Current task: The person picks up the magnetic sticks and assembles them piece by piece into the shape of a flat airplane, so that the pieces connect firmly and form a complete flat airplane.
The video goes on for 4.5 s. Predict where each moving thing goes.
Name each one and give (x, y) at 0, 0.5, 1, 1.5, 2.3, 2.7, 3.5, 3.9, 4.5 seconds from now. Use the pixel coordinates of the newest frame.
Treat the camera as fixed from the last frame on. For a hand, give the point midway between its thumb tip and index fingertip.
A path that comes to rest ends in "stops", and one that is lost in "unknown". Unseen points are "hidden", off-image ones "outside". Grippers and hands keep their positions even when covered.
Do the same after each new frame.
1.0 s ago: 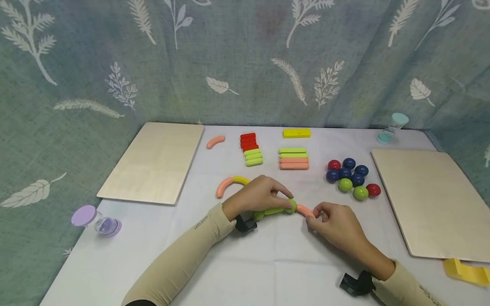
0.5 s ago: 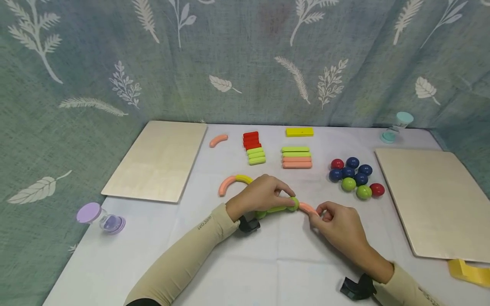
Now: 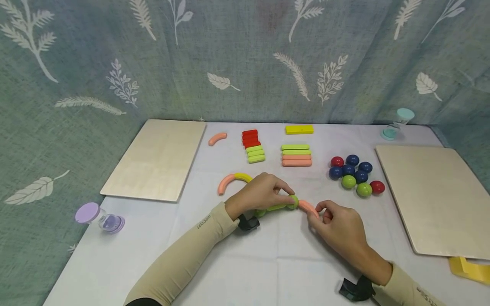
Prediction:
magnetic stick and ball assembly: (260, 212) (260, 211) (260, 211) (260, 211) (260, 212) (261, 211) (257, 196) (254, 193) (254, 193)
green magnetic ball: (364, 190) (364, 190) (364, 190) (364, 190) (364, 188) (363, 188) (348, 204) (324, 222) (311, 234)
left hand: (285, 200) (285, 200) (285, 201) (285, 201) (285, 201) (289, 202) (295, 207) (293, 203) (292, 202)
right hand: (305, 213) (300, 214) (300, 213) (301, 212) (350, 188) (354, 189) (338, 204) (315, 223) (303, 234)

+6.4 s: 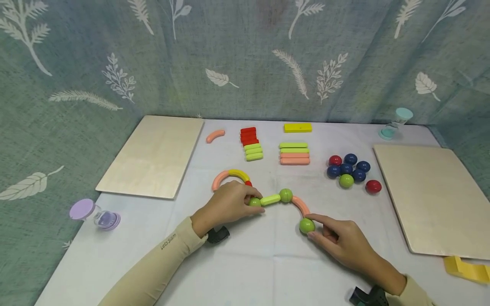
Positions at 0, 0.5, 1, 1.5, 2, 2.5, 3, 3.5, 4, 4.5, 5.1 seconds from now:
long pink magnetic stick: (295, 162) (295, 162) (295, 162) (298, 161) (296, 167) (278, 177) (278, 223) (285, 232) stops
left hand: (253, 207) (254, 206) (271, 167) (277, 162) (275, 167) (256, 183) (255, 229) (262, 239) (263, 241) (263, 235) (304, 177)

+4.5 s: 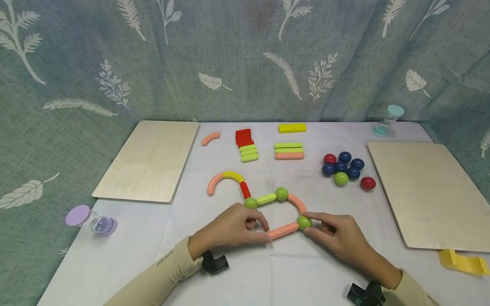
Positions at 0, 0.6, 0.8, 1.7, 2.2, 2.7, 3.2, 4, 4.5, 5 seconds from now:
dark blue magnetic ball: (328, 169) (328, 169) (328, 169) (323, 167) (282, 176) (246, 226) (256, 242) (261, 241) stops
left hand: (258, 235) (297, 176) (312, 167) (313, 166) (273, 176) (237, 227) (246, 243) (246, 204) (245, 204) (236, 164)

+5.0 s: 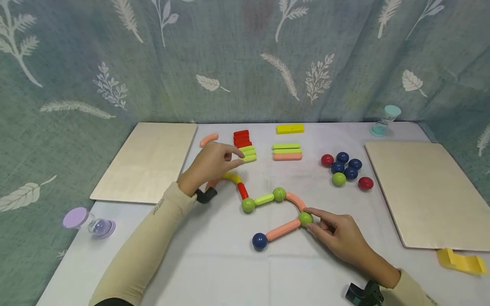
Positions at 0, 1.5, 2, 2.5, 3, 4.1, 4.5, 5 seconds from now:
short lime magnetic stick: (249, 159) (244, 182) (251, 217) (255, 226) (254, 223) (254, 222) (254, 222) (258, 222)
left hand: (234, 165) (234, 185) (238, 216) (243, 223) (240, 216) (227, 198) (196, 186) (212, 184)
right hand: (297, 219) (248, 238) (250, 242) (251, 242) stops

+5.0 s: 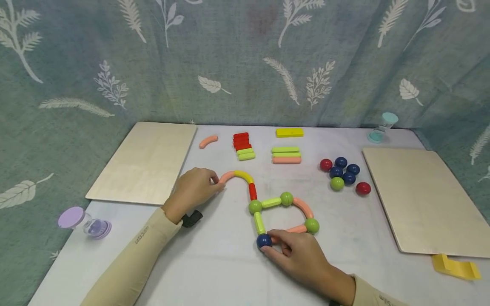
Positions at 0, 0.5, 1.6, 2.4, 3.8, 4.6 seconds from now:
magnetic stick and ball assembly: (255, 207) (263, 203) stops
curved pink magnetic stick: (304, 207) (311, 212) (312, 211) (313, 212) (305, 219) (305, 219)
green magnetic ball: (312, 226) (316, 232) (317, 231) (317, 232) hidden (312, 239)
long pink magnetic stick: (291, 231) (294, 233) (293, 230) (294, 232) (282, 241) (282, 241)
short lime magnetic stick: (247, 156) (247, 156) (247, 156) (247, 156) (246, 158) (220, 181)
left hand: (213, 186) (230, 176) (224, 175) (225, 176) (232, 158) (209, 185)
right hand: (255, 241) (258, 240) (259, 238) (259, 238) (264, 232) (238, 165)

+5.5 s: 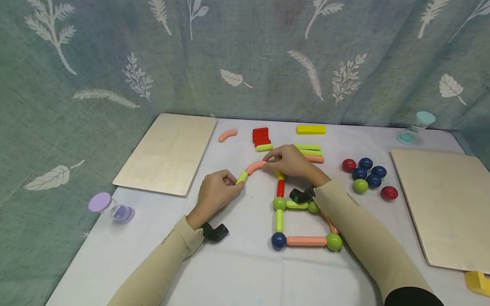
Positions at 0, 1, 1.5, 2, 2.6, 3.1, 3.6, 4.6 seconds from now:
short lime magnetic stick: (242, 178) (244, 181) (238, 186) (241, 189) (241, 184) (246, 192) stops
left hand: (231, 184) (232, 187) (225, 183) (226, 190) (230, 190) (235, 185) (241, 176) (237, 179)
right hand: (254, 165) (255, 166) (255, 166) (251, 167) (253, 167) (255, 166) (275, 183) (264, 210)

